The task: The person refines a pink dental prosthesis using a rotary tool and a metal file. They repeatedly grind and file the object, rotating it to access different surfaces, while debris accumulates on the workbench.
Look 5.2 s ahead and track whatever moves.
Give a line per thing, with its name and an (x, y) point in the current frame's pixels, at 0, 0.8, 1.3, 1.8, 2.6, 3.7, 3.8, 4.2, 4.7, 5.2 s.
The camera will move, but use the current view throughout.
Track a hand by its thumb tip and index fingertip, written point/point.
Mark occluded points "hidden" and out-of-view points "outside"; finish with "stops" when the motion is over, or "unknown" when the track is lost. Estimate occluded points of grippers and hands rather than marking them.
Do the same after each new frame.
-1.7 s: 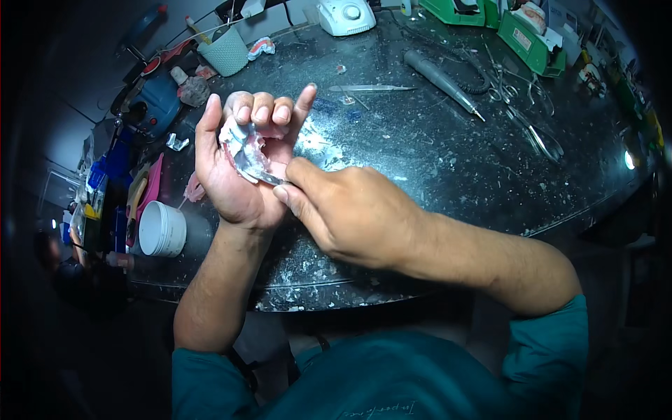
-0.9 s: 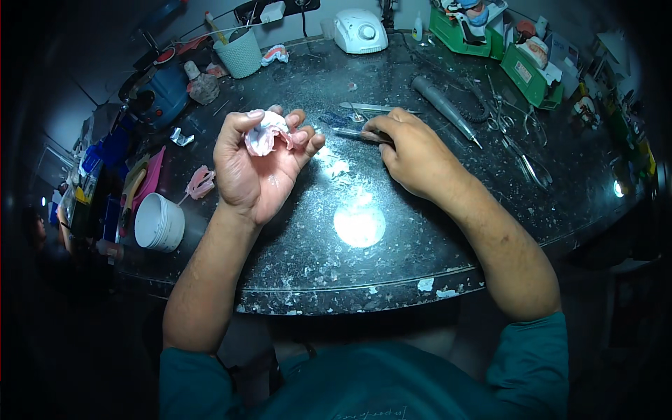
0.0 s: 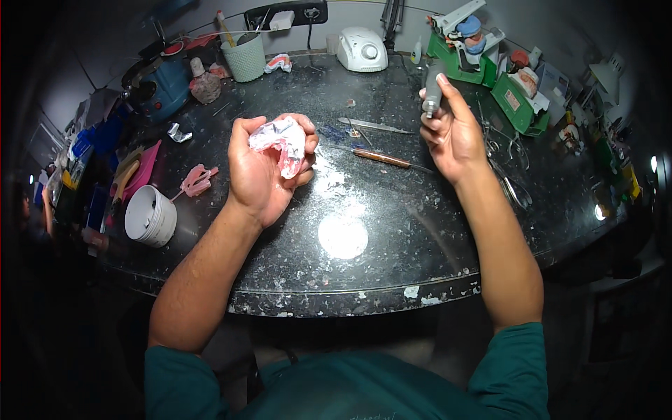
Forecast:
pink and white dental prosthesis: (279, 142) (308, 150) (307, 153) (308, 154) (307, 153) (304, 151) stops
gray corded rotary handpiece: (433, 90) (397, 190) (390, 193) (389, 194) (390, 198) (389, 207) (389, 207) (387, 210) (386, 212) (385, 216)
left hand: (262, 112)/(309, 127) (292, 115)/(322, 129) (291, 124)/(318, 133) (289, 126)/(316, 130) (289, 128)/(313, 129) (281, 130)/(309, 129) stops
right hand: (442, 80)/(428, 95) (338, 170)/(345, 143) (337, 179)/(343, 153) (336, 178)/(344, 152) (337, 180)/(346, 156) (335, 182)/(341, 160) (335, 183)/(343, 160) (335, 183)/(340, 162) (338, 188)/(341, 165) (338, 192)/(341, 170)

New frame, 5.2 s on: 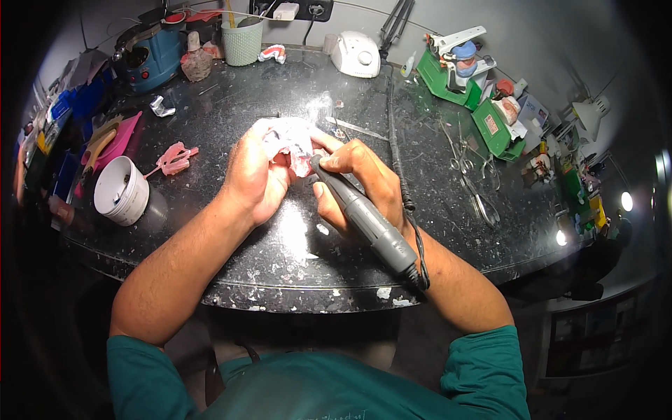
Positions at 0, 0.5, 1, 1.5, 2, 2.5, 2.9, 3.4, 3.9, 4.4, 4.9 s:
pink and white dental prosthesis: (290, 143) (290, 143) (289, 143) (293, 140) (295, 140) (293, 140) (293, 140) (292, 141) (291, 140) (289, 137) (292, 117)
gray corded rotary handpiece: (366, 216) (365, 218) (364, 220) (373, 208) (369, 206) (371, 205) (372, 208) (374, 210) (373, 212) (372, 217) (440, 167)
left hand: (273, 121)/(301, 124) (273, 121)/(300, 124) (272, 123)/(298, 125) (278, 113)/(307, 115) (275, 116)/(303, 117) (290, 138)/(301, 117) (279, 121)/(302, 119) (277, 117)/(302, 120) (278, 115)/(304, 119) (271, 116)/(303, 118) (295, 108)/(306, 110)
right hand: (323, 188)/(331, 167) (323, 188)/(330, 169) (323, 187)/(330, 170) (324, 181)/(335, 152) (323, 181)/(329, 151) (324, 176)/(333, 151) (326, 178)/(335, 154) (324, 179)/(337, 157) (324, 181)/(339, 161) (327, 189)/(335, 169) (393, 131)/(400, 120)

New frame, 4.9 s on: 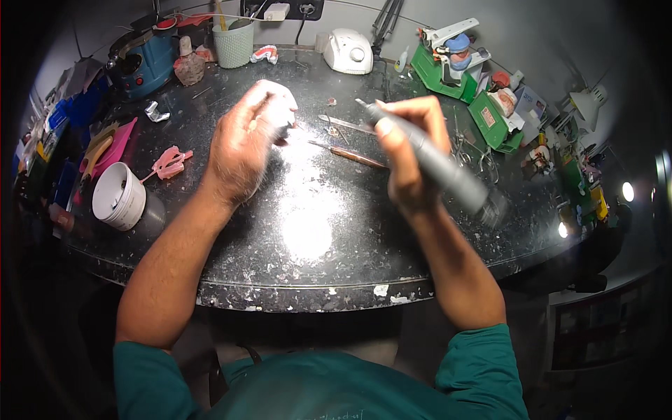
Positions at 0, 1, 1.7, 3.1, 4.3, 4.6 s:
pink and white dental prosthesis: (279, 115) (262, 133) (268, 140) (258, 109) (256, 112) (262, 120)
gray corded rotary handpiece: (433, 160) (410, 136) (410, 136) (410, 136) (411, 136) (410, 112)
wooden-handled metal knife: (357, 157) (361, 121) (316, 164) (355, 147) (353, 153) (353, 153)
left hand: (282, 106)/(294, 108) (256, 92)/(281, 122) (250, 98)/(279, 125) (240, 89)/(271, 92) (231, 79)/(273, 91) (241, 82)/(284, 98)
right hand: (382, 125)/(390, 114) (360, 130)/(361, 124) (333, 171)/(300, 147) (350, 151)/(341, 131) (400, 146)/(427, 151) (411, 102)/(405, 122)

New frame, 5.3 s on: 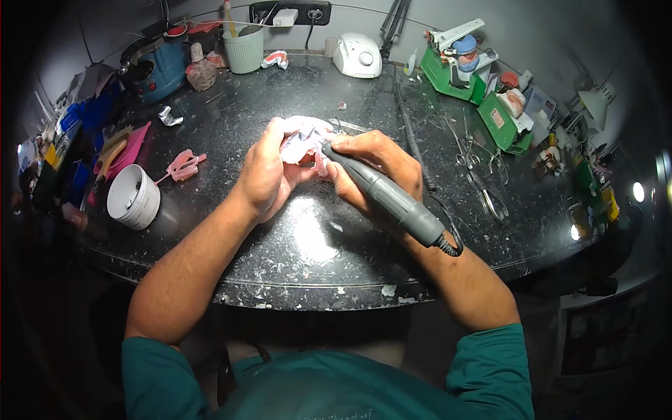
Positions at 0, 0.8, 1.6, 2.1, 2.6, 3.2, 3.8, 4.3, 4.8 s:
gray corded rotary handpiece: (385, 193) (382, 190) (383, 192) (381, 198) (381, 202) (380, 206) (381, 208) (385, 210) (381, 203)
left hand: (286, 115)/(323, 127) (293, 122)/(317, 130) (293, 124)/(314, 126) (290, 124)/(314, 125) stops
right hand: (331, 169)/(341, 146) (330, 168)/(340, 143) (331, 168)/(341, 148) (334, 169)/(343, 152) (334, 170)/(345, 155) (335, 175)/(345, 156) (336, 179)/(345, 159) (340, 182)/(348, 164) (334, 174)/(342, 151)

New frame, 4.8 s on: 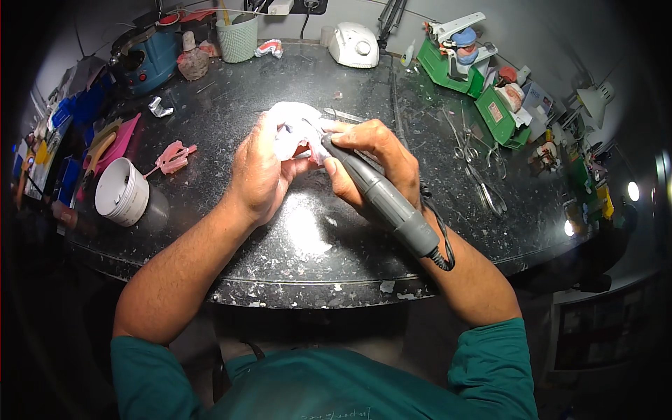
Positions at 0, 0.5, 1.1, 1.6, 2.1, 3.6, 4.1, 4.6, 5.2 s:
pink and white dental prosthesis: (299, 132) (300, 134) (300, 136) (300, 134) (299, 133) (298, 131) (297, 130) (304, 170) (292, 127)
gray corded rotary handpiece: (382, 195) (384, 188) (386, 187) (388, 191) (390, 192) (393, 205) (401, 206) (437, 110) (428, 132)
left hand: (277, 113)/(306, 111) (285, 116)/(308, 112) (286, 121)/(307, 117) (283, 118)/(308, 114) (283, 118)/(304, 112) (284, 116)/(306, 112) (287, 118)/(307, 111) (312, 182)/(322, 153) (280, 97)/(314, 113)
right hand: (330, 165)/(340, 140) (329, 163)/(336, 136) (330, 160)/(335, 136) (330, 161)/(336, 135) (331, 159)/(338, 138) (337, 168)/(346, 148) (339, 169)/(349, 151) (411, 112)/(417, 131) (351, 155)/(367, 143)

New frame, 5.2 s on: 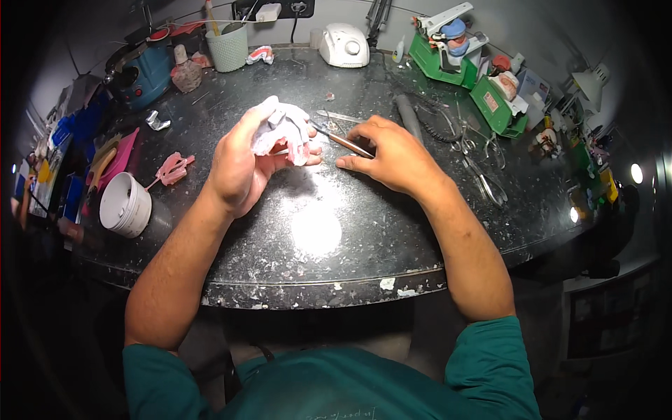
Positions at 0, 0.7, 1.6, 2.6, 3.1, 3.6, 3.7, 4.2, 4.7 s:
pink and white dental prosthesis: (282, 131) (273, 122) (269, 131) (280, 131) (267, 129) (270, 125) (270, 125) (270, 128) (261, 122)
wooden-handled metal knife: (348, 145) (331, 126) (322, 141) (326, 139) (319, 145) (327, 142) (329, 140) (333, 141) (342, 161)
left hand: (268, 103)/(303, 116) (251, 98)/(284, 102) (251, 97)/(286, 108) (259, 103)/(294, 115) (252, 94)/(287, 111) (251, 94)/(291, 104) (251, 93)/(293, 104) (251, 91)/(296, 107) (237, 89)/(283, 104)
right hand: (345, 154)/(360, 141) (337, 136)/(337, 123) (325, 150)/(334, 147) (329, 152)/(334, 141) (325, 156)/(330, 148) (325, 149)/(330, 139) (325, 149)/(326, 137) (334, 155)/(320, 127) (342, 161)/(350, 155)

